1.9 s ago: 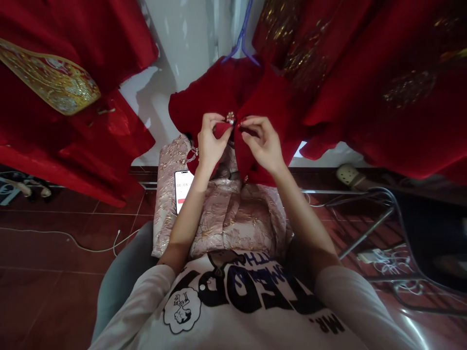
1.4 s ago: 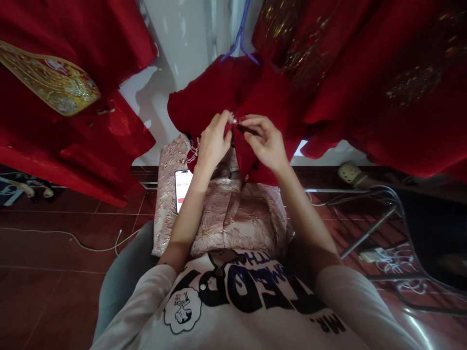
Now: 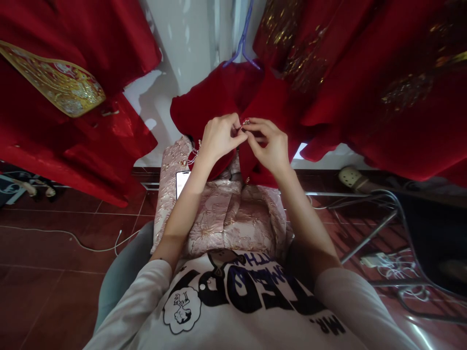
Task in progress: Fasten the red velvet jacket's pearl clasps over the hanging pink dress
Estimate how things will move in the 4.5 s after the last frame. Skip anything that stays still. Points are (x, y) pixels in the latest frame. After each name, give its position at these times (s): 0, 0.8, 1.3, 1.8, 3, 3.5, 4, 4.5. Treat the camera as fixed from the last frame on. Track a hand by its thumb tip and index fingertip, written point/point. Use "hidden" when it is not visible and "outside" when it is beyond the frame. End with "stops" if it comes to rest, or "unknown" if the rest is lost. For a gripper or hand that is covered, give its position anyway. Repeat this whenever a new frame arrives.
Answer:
red velvet jacket with pearl clasps: (239, 111) (238, 111) (235, 116) (236, 118) stops
left hand: (240, 133)/(240, 132) (238, 129)/(240, 130) (196, 121)/(202, 135) (202, 139)/(210, 144) (207, 146)/(210, 143) (203, 171)/(205, 168) stops
right hand: (244, 134)/(239, 129) (238, 132)/(244, 123) (262, 151)/(272, 137) (224, 158)/(223, 152) (214, 157)/(208, 145) (236, 162)/(234, 164) (227, 174)/(230, 167) (216, 169)/(208, 170)

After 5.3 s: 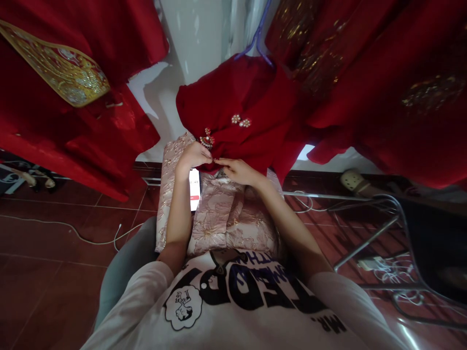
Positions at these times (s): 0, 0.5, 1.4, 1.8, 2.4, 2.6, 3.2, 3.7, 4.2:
right hand: (224, 169)/(210, 163) (223, 170)/(210, 164) (229, 167)/(221, 170) (232, 165)/(223, 167) (232, 163)/(226, 166) (233, 162)/(226, 165) (234, 162)/(226, 165) (217, 174)/(213, 166) (216, 167)/(213, 167)

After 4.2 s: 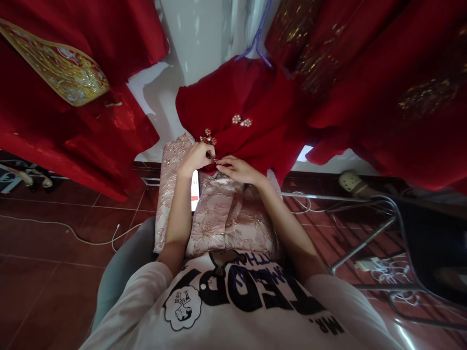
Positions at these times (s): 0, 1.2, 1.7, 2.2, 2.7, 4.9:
red velvet jacket with pearl clasps: (242, 118) (241, 118) (247, 118) (251, 118) (253, 118) (251, 127)
pink brocade dress: (229, 214) (229, 214) (229, 214) (229, 214) (229, 214) (230, 200)
left hand: (209, 161)/(214, 160) (210, 138)/(206, 141) (241, 123)/(244, 120) (247, 128)/(247, 124) (247, 127)/(247, 121) (194, 87)/(183, 102)

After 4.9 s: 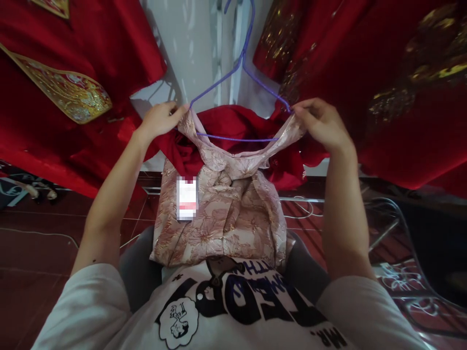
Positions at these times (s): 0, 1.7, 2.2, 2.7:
left hand: (188, 102)/(178, 116) (218, 150)/(218, 155) stops
right hand: (293, 112)/(291, 113) (322, 131)/(319, 130) unknown

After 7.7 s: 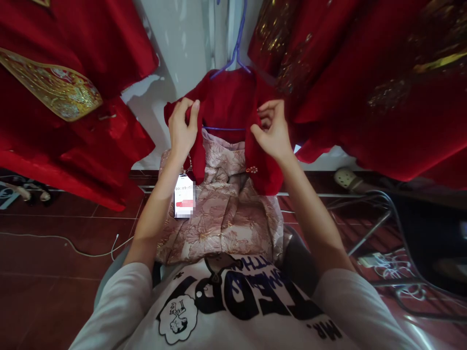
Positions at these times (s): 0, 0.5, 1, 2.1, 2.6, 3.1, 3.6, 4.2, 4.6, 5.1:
red velvet jacket with pearl clasps: (231, 112) (234, 111) (234, 116) (234, 116) (233, 117) (232, 120) (230, 123) stops
left hand: (201, 102)/(200, 111) (229, 113)/(229, 119) (225, 128)/(224, 121) (229, 140)/(229, 142) (226, 139)/(233, 137) (228, 140)/(235, 145) (221, 151)/(220, 154) (196, 155)/(201, 154) (198, 155)/(205, 150) (200, 154)/(203, 148)
right hand: (247, 125)/(251, 112) (221, 131)/(225, 123) (233, 136)/(230, 127) (230, 138)/(230, 125) (230, 149)/(237, 124) (252, 148)/(256, 132) (226, 158)/(234, 150) (221, 159)/(216, 159) (211, 156)/(205, 156) (210, 154)/(203, 154)

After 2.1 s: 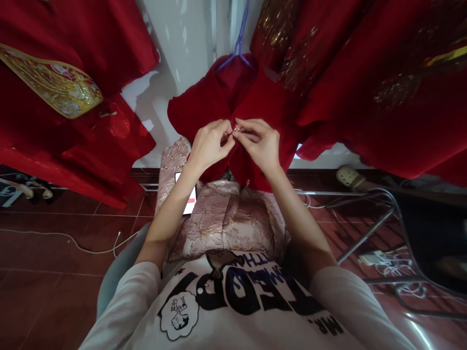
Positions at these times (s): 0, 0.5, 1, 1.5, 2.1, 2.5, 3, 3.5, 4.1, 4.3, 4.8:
red velvet jacket with pearl clasps: (236, 113) (235, 114) (233, 117) (232, 120) stops
left hand: (231, 137)/(231, 139) (228, 136)/(234, 134) (230, 137)/(236, 142) (223, 148)/(222, 151) (197, 152)/(203, 151) (199, 152)/(207, 147) (201, 152)/(205, 145) (204, 151)/(205, 147) (201, 170)/(202, 165) (203, 173)/(206, 168) (205, 176)/(209, 170)
right hand: (232, 134)/(232, 121) (232, 147)/(238, 121) (254, 145)/(258, 129) (228, 155)/(236, 147) (222, 156)/(217, 156) (213, 153)/(207, 153) (212, 151)/(204, 151) (213, 155)/(205, 150) (227, 165)/(225, 165) (232, 172)/(232, 168) (230, 175)/(230, 171)

